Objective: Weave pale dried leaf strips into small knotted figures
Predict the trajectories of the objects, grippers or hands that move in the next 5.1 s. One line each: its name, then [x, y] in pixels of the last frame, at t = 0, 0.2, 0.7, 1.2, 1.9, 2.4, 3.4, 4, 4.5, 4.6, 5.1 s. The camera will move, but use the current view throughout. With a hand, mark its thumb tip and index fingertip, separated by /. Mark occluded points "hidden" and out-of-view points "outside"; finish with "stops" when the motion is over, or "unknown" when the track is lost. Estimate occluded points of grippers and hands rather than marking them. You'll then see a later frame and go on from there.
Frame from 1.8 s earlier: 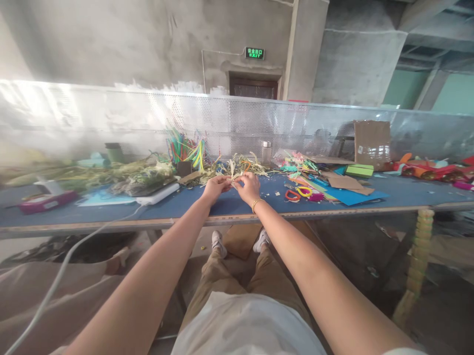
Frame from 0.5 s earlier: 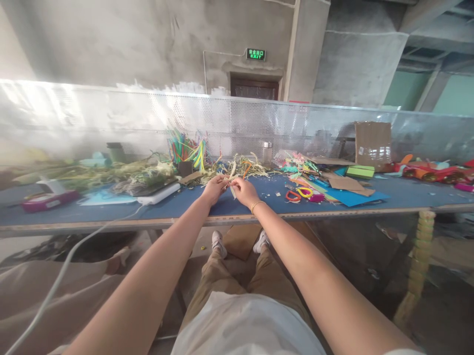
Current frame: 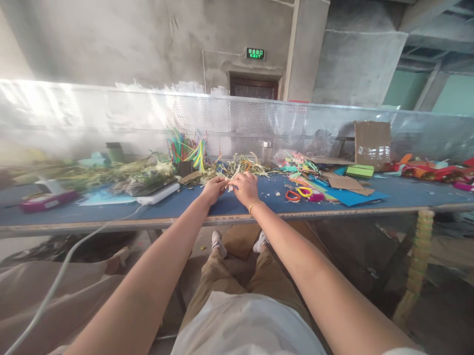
right hand: [232, 186]/[229, 186] [229, 184]/[229, 186] [230, 181]/[233, 186] [236, 181]/[238, 184] [233, 183]/[236, 185] [234, 180]/[232, 183] [235, 186]/[237, 191] stops

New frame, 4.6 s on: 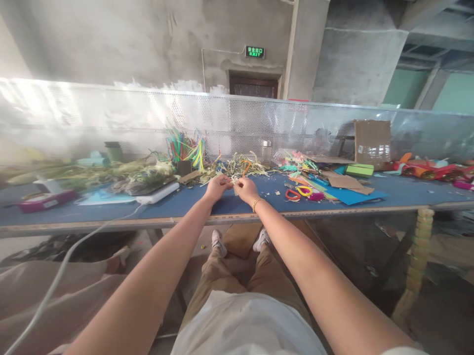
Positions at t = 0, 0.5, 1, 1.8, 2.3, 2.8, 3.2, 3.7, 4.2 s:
left hand: [236, 185]/[230, 183] [236, 184]/[230, 183] [235, 185]/[230, 184] [236, 187]/[232, 185] [239, 189]/[238, 187] [241, 190]/[240, 189] [238, 184]/[234, 181] stops
right hand: [235, 186]/[237, 190] [235, 185]/[237, 190] [235, 183]/[237, 187] [238, 185]/[236, 182] [240, 181]/[240, 183] [243, 176]/[242, 178] [242, 174]/[248, 172] [236, 180]/[238, 185] [242, 174]/[243, 180]

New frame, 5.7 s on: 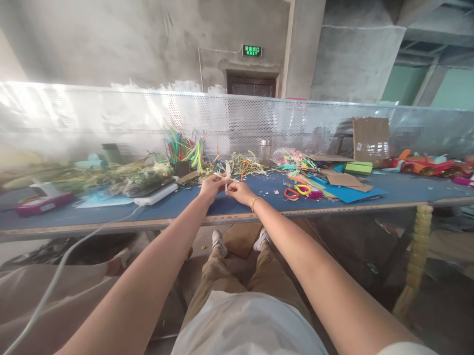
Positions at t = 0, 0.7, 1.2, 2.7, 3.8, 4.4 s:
knotted pale dried leaf strip figure: [227, 180] [229, 179] [229, 182] [236, 186] [231, 179] [228, 180]
left hand: [230, 180]/[225, 178] [228, 178]/[227, 178] [233, 182]/[229, 180] [238, 188]/[235, 194] [232, 179]/[229, 179] [231, 179]/[227, 181]
right hand: [225, 194]/[229, 196] [233, 179]/[238, 179] [230, 185]/[231, 193] [236, 180]/[236, 183] [234, 183]/[234, 187] [230, 184]/[230, 192]

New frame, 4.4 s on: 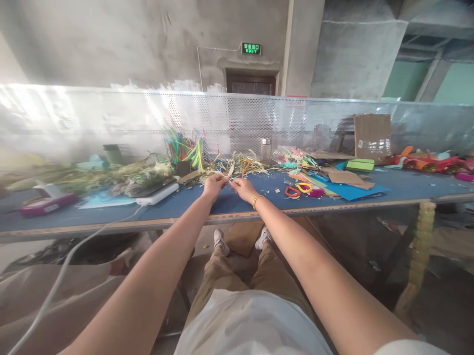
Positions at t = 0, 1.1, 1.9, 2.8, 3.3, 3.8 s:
left hand: [232, 178]/[227, 180] [230, 180]/[228, 184] [233, 182]/[228, 185] [232, 179]/[229, 186] [175, 177]/[171, 174] [138, 177]/[134, 172]
right hand: [230, 183]/[231, 191] [236, 183]/[236, 187] [240, 181]/[240, 184] [232, 186]/[232, 192] stops

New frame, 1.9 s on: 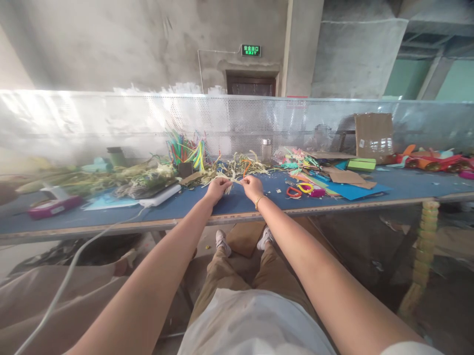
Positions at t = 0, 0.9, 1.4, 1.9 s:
left hand: [234, 183]/[229, 186] [233, 180]/[231, 187] [177, 178]/[174, 176] [141, 179]/[138, 174]
right hand: [241, 181]/[241, 184] [233, 187]/[234, 192] stops

